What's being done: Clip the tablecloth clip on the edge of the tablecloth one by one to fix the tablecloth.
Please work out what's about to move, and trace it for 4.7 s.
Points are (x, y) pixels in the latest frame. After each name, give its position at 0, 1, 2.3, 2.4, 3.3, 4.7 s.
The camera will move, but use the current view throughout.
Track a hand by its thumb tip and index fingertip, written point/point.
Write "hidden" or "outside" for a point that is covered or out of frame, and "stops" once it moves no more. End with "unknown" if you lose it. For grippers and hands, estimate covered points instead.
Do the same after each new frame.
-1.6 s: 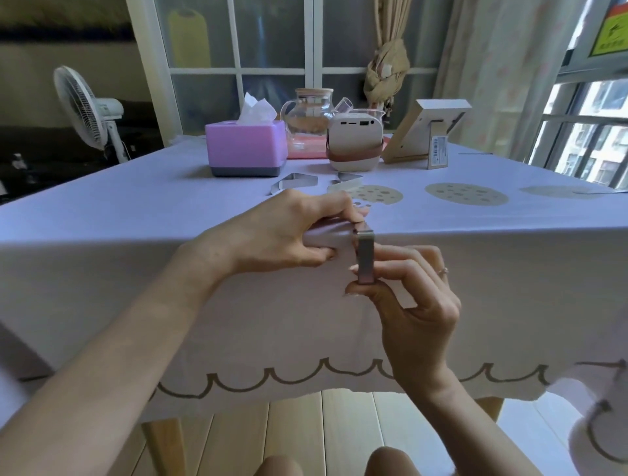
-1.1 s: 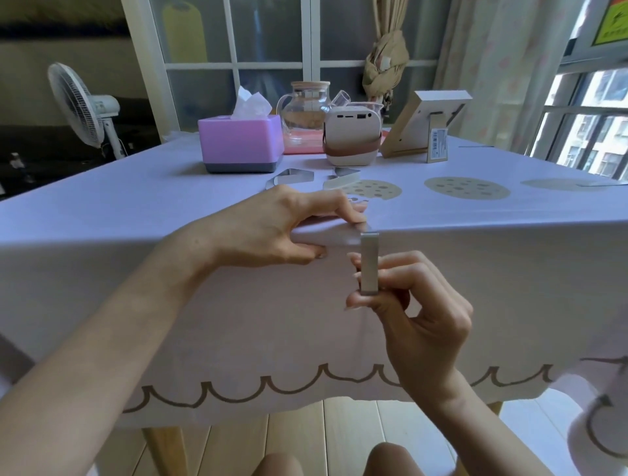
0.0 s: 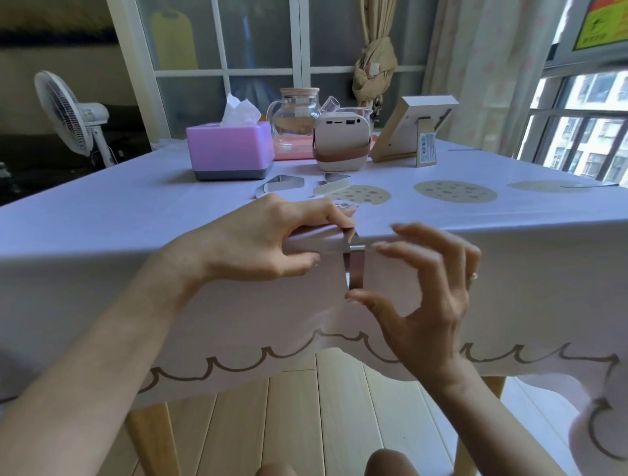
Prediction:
metal tablecloth clip: (355, 259) (350, 238) (346, 238) (342, 239) (351, 230) (346, 240)
left hand: (321, 257)/(354, 225) (364, 242)/(333, 216) (357, 244)/(335, 221) (357, 245)/(337, 221) (372, 240)/(332, 223) (370, 241)/(352, 218)
right hand: (347, 278)/(379, 241) (347, 249)/(380, 230) (347, 249)/(345, 228) (345, 249)/(342, 231) (359, 253)/(351, 224) (351, 185)/(335, 174)

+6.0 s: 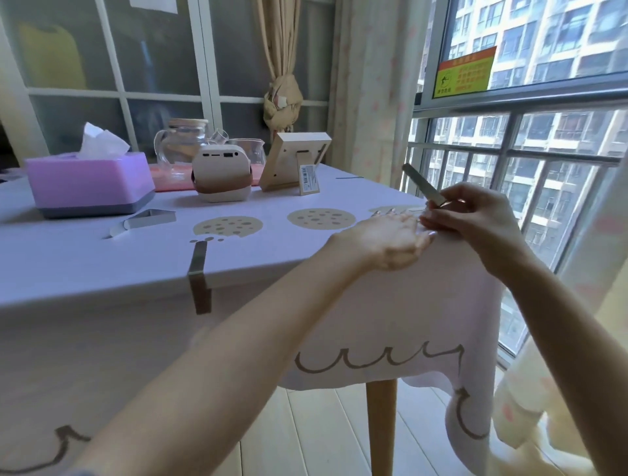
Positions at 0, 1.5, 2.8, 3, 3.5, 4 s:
metal tablecloth clip: (426, 188) (478, 248) (474, 248) (470, 246) (457, 238) (456, 240)
left hand: (428, 233)/(411, 217) (439, 241)/(458, 224) (439, 239)/(435, 219) (441, 239)/(434, 224) (441, 239)/(435, 224) (443, 238)/(448, 220)
right hand: (424, 214)/(431, 205) (464, 264)/(474, 245) (480, 255)/(488, 224) (475, 251)/(477, 227) (456, 240)/(476, 229) (438, 266)/(465, 227)

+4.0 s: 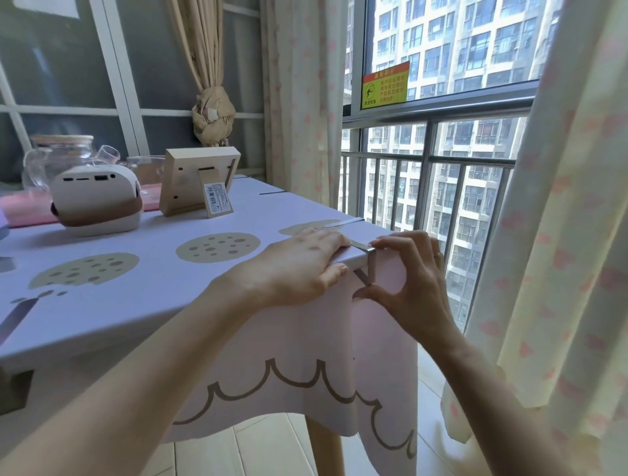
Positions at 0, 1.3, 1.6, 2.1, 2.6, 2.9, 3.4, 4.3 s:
left hand: (350, 259)/(357, 237) (350, 259)/(357, 226) (351, 261)/(379, 241) (352, 260)/(380, 241) (347, 261)/(342, 239) (348, 260)/(339, 242) (350, 261)/(350, 223) (348, 261)/(348, 234)
right hand: (351, 288)/(375, 242) (371, 267)/(373, 240) (382, 211)/(360, 214) (379, 223)/(363, 213) (366, 266)/(363, 236) (358, 268)/(358, 242) (353, 274)/(365, 244) (382, 207)/(373, 208)

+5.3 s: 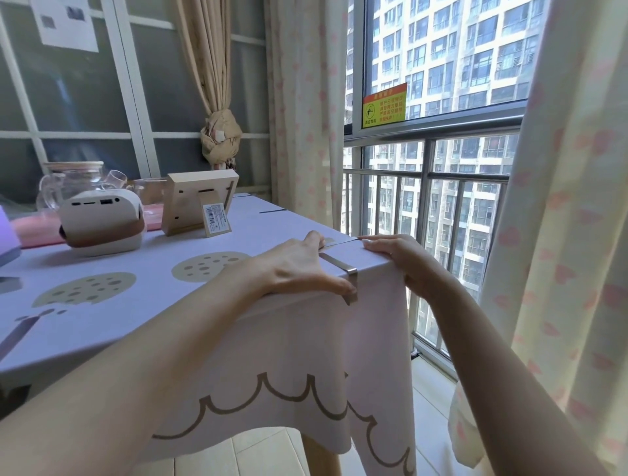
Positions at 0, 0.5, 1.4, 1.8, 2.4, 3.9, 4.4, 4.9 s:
metal tablecloth clip: (10, 285) (10, 285) (9, 285) (9, 286) outside outside hidden hidden
left hand: (357, 290)/(328, 242) (353, 287)/(327, 233) (101, 312)/(143, 305) outside outside outside unknown
right hand: (362, 248)/(355, 247) (368, 246)/(367, 231) (192, 263)/(194, 257) (115, 285)/(106, 276) outside outside unknown

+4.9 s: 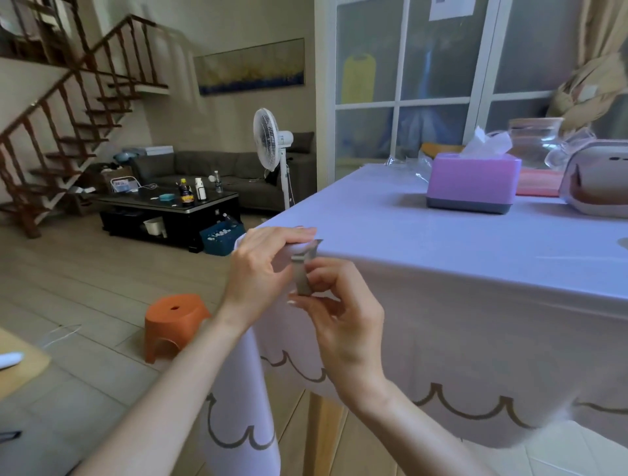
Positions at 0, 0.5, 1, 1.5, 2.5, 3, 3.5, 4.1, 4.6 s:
metal tablecloth clip: (304, 265) (309, 265) (289, 270) (308, 268) (307, 265) (312, 253) stops
left hand: (305, 256)/(312, 237) (312, 254)/(310, 235) (303, 264)/(310, 238) (286, 246)/(311, 235) (299, 254)/(307, 239) (306, 253)/(305, 243) (267, 232)/(286, 217) (311, 241)/(315, 240) (314, 278)/(318, 248)
right hand: (297, 295)/(308, 279) (297, 281)/(309, 281) (280, 279)/(289, 286) (297, 282)/(308, 288) (295, 269)/(329, 249) (298, 264)/(327, 251) (328, 256)/(332, 250) (331, 274)/(331, 246) (354, 329)/(337, 276)

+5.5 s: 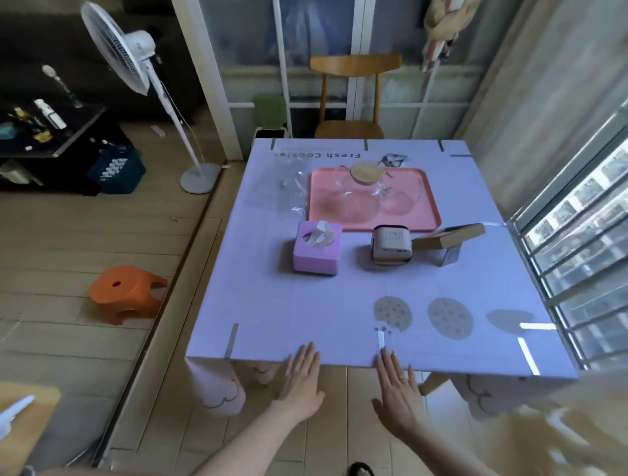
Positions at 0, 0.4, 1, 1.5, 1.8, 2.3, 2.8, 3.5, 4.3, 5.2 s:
left hand: (322, 385)/(317, 345) (358, 384)/(354, 346) (393, 395)/(389, 352) (396, 396)/(394, 354) (387, 358)/(390, 357) (272, 314)/(278, 311) (234, 261)/(242, 259) (244, 181)/(246, 178) (324, 113)/(331, 118) (386, 159)/(388, 158)
right hand: (375, 439)/(380, 355) (388, 428)/(380, 384) (503, 375)/(537, 370) (512, 383)/(538, 366) (490, 354)/(486, 343) (336, 317)/(330, 306) (280, 279)/(279, 268) (273, 180)/(275, 174) (353, 143)/(355, 143) (394, 165)/(398, 168)

